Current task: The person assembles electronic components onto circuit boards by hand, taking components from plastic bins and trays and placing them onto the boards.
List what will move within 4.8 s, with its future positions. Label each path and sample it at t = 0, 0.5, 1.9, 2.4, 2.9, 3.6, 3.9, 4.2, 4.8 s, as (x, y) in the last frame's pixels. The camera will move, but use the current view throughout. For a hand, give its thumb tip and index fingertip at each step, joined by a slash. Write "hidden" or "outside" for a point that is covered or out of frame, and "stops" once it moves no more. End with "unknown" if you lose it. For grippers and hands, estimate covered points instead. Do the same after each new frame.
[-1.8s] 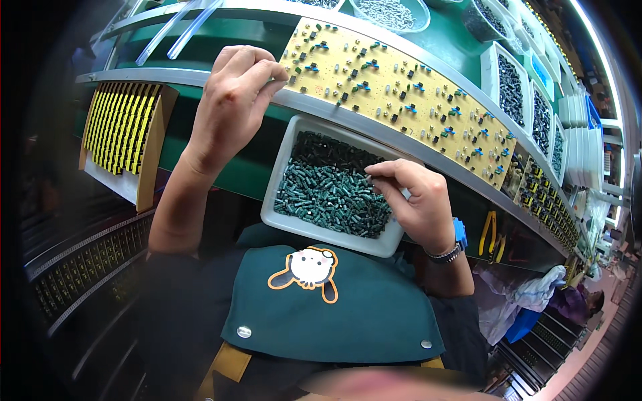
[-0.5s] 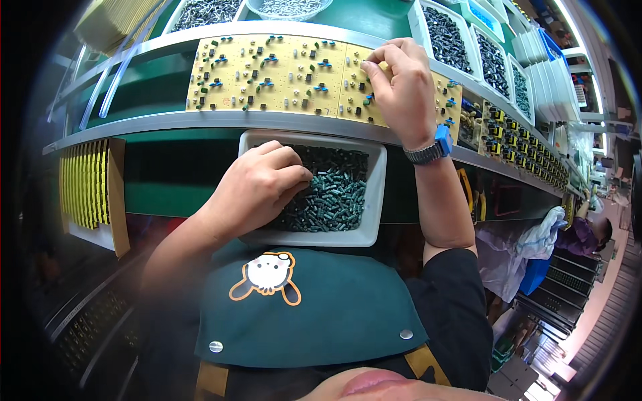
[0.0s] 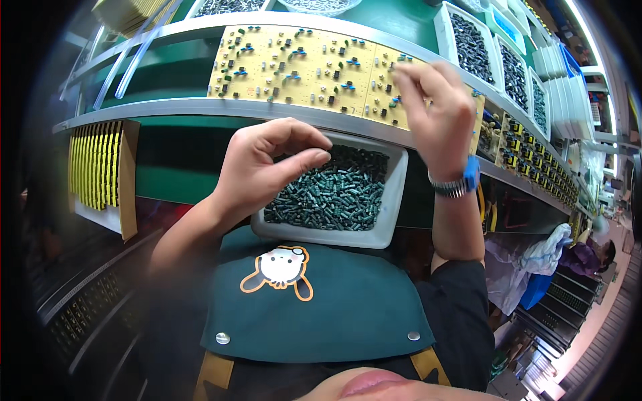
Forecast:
small green capacitor: hidden hidden (388, 99) (376, 86) hidden hidden hidden hidden hidden
small green capacitor: hidden hidden hidden hidden (320, 164) (322, 74) (322, 74) (319, 74) (325, 76)
small green capacitor: hidden hidden hidden hidden hidden (339, 183) (360, 161) (370, 151) (376, 149)
left hand: (321, 162)/(323, 153) (313, 68)/(315, 64) (308, 199)/(316, 190) (311, 200)/(314, 193) (308, 171)/(319, 160) (310, 73)/(312, 70) (315, 74)/(310, 74) (312, 73)/(305, 73) (314, 73)/(310, 67)
right hand: (394, 83)/(395, 73) (345, 184)/(341, 177) (402, 100)/(395, 97) (392, 90)/(383, 86) (395, 90)/(385, 84) (351, 187)/(344, 180) (373, 173)/(362, 165) (380, 162)/(367, 146) (382, 156)/(378, 142)

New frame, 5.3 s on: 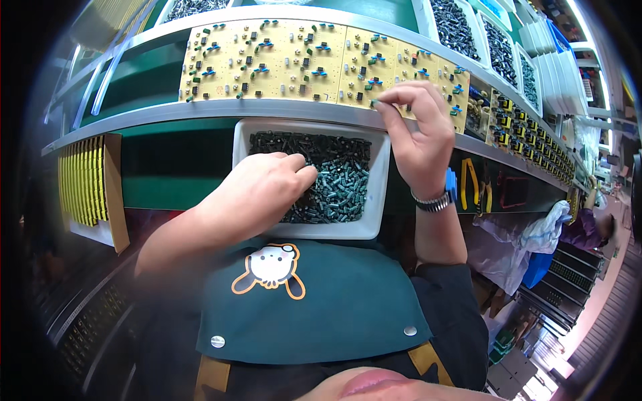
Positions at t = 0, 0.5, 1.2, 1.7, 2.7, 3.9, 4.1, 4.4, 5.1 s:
small green capacitor: (374, 103) (363, 96) (347, 95) (347, 95) (347, 95) hidden hidden hidden hidden
small green capacitor: hidden (316, 164) (307, 131) (299, 88) hidden hidden hidden hidden hidden
small green capacitor: hidden hidden hidden (343, 159) (390, 143) (444, 76) (443, 74) hidden hidden
small green capacitor: hidden hidden hidden hidden hidden (325, 156) (328, 129) (351, 111) (402, 59)
left hand: (291, 195)/(297, 183) (299, 169)/(309, 166) (293, 139)/(297, 133) (287, 90)/(289, 90) (287, 109)/(294, 96) (315, 161)/(322, 152) (316, 139)/(320, 133) (338, 116)/(344, 110) (395, 53)/(400, 51)
right hand: (378, 110)/(377, 106) (372, 102)/(375, 102) (344, 169)/(344, 150) (355, 169)/(350, 162) (392, 148)/(391, 136) (452, 78)/(451, 79) (448, 78)/(448, 77) (336, 188)/(328, 169) (373, 177)/(372, 168)

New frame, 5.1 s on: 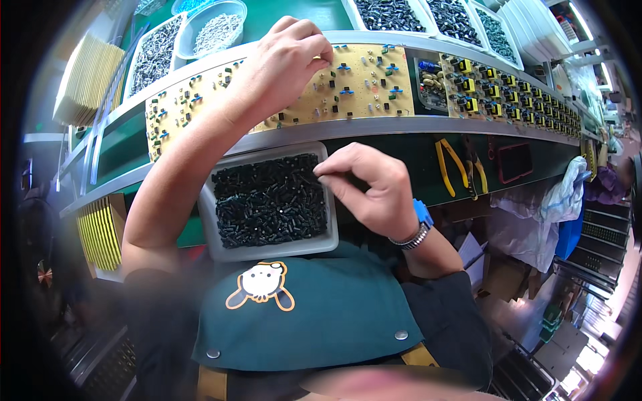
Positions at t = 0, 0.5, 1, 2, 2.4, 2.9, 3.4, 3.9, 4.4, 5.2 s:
small green capacitor: (318, 176) (357, 145) (379, 113) (387, 83) hidden hidden hidden hidden hidden hidden
small green capacitor: hidden hidden hidden (293, 179) (288, 145) (332, 86) (336, 86) hidden hidden hidden
small green capacitor: hidden hidden hidden hidden hidden hidden (354, 152) (382, 137) (391, 106) hidden
left hand: (322, 58)/(324, 55) (313, 103)/(315, 93) (274, 214)/(273, 204) (276, 190)/(287, 179) (274, 155)/(283, 141) (325, 84)/(325, 82) (325, 86)/(328, 81) (292, 192)/(293, 189) (286, 198)/(288, 197) (306, 132)/(313, 124)
right hand: (327, 187)/(318, 179) (362, 154)/(358, 141) (383, 120)/(382, 112) (393, 83)/(399, 87) (309, 186)/(309, 175) (293, 214)/(284, 207) (361, 154)/(353, 145) (387, 140)/(385, 135) (396, 113)/(395, 106) (318, 195)/(330, 201)

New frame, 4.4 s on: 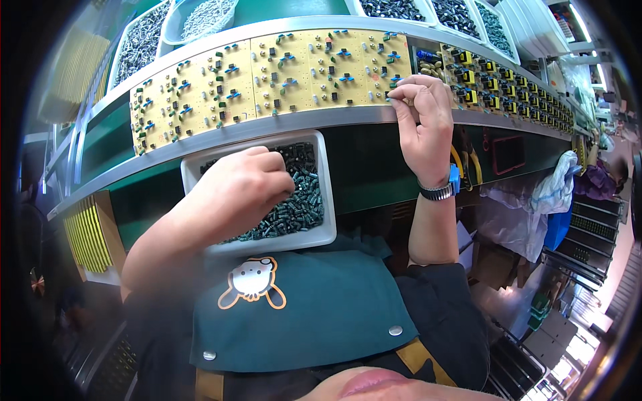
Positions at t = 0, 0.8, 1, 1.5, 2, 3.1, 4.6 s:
white rectangular tray of green capacitors: (263, 190) (263, 190) (263, 190) (264, 193) (266, 196) outside outside
left hand: (279, 191)/(281, 190) (301, 121)/(308, 113) (320, 102)/(326, 99) (323, 101)/(337, 94) (155, 125)/(147, 108) (169, 201)/(165, 193) (176, 200)/(171, 194)
right hand: (393, 102)/(393, 95) (312, 187)/(324, 193) (311, 184)/(321, 191) (312, 184)/(324, 192) (334, 204)/(352, 217) outside/(298, 11) outside

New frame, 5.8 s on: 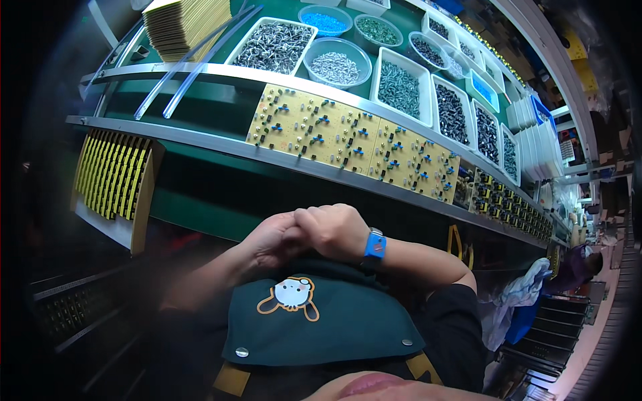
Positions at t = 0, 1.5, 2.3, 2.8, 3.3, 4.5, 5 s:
handful of small black components: hidden hidden (267, 203) (261, 199) hidden hidden (298, 227)
small black component: hidden hidden hidden (315, 220) (321, 217) (334, 189) (327, 98)
left hand: (304, 213)/(316, 223) (284, 168)/(301, 177) (267, 188)/(281, 186) (266, 174)/(277, 176) (277, 80)/(274, 79) (290, 82)/(301, 100) (303, 211)/(316, 212)
right hand: (287, 228)/(304, 219) (293, 203)/(285, 212) (315, 218)/(300, 217) (319, 216)/(308, 216) (326, 216)/(321, 215) (339, 191)/(334, 192) (331, 95)/(335, 95)

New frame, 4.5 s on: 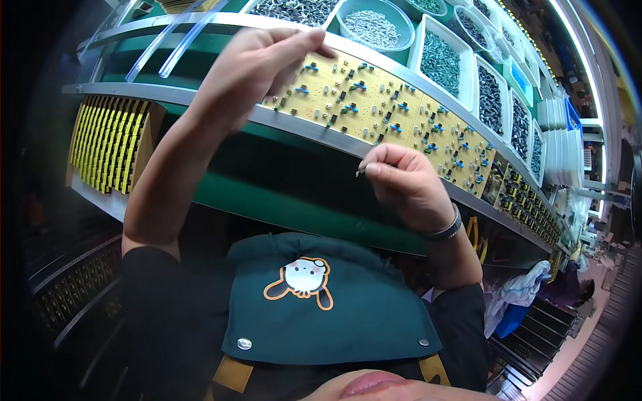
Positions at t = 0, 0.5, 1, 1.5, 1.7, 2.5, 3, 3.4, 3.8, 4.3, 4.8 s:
handful of small black components: hidden (312, 206) (314, 203) (316, 200) (302, 205) hidden hidden hidden (311, 203) (295, 210) (294, 210)
small black component: (360, 171) (357, 62) (353, 62) (350, 62) hidden hidden hidden hidden hidden hidden hidden
small black component: hidden hidden hidden hidden hidden (321, 223) (318, 221) (323, 223) (357, 82) (352, 81) (349, 79)
left hand: (318, 38)/(329, 62) (319, 188)/(333, 189) (315, 200)/(321, 194) (330, 210)/(328, 207) (327, 194)/(330, 198) (296, 67)/(298, 64) (287, 59)/(288, 58) (295, 60)/(297, 63) (318, 176)/(331, 187) (315, 189)/(327, 196) (317, 193)/(327, 189)
right hand: (366, 175)/(360, 174) (363, 58)/(367, 59) (384, 68)/(395, 65) (353, 56)/(369, 58) (354, 52)/(364, 54) (328, 217)/(314, 217) (326, 218)/(317, 218) (328, 216)/(321, 215) (363, 89)/(361, 92) (360, 80)/(365, 81) (359, 81)/(363, 77)

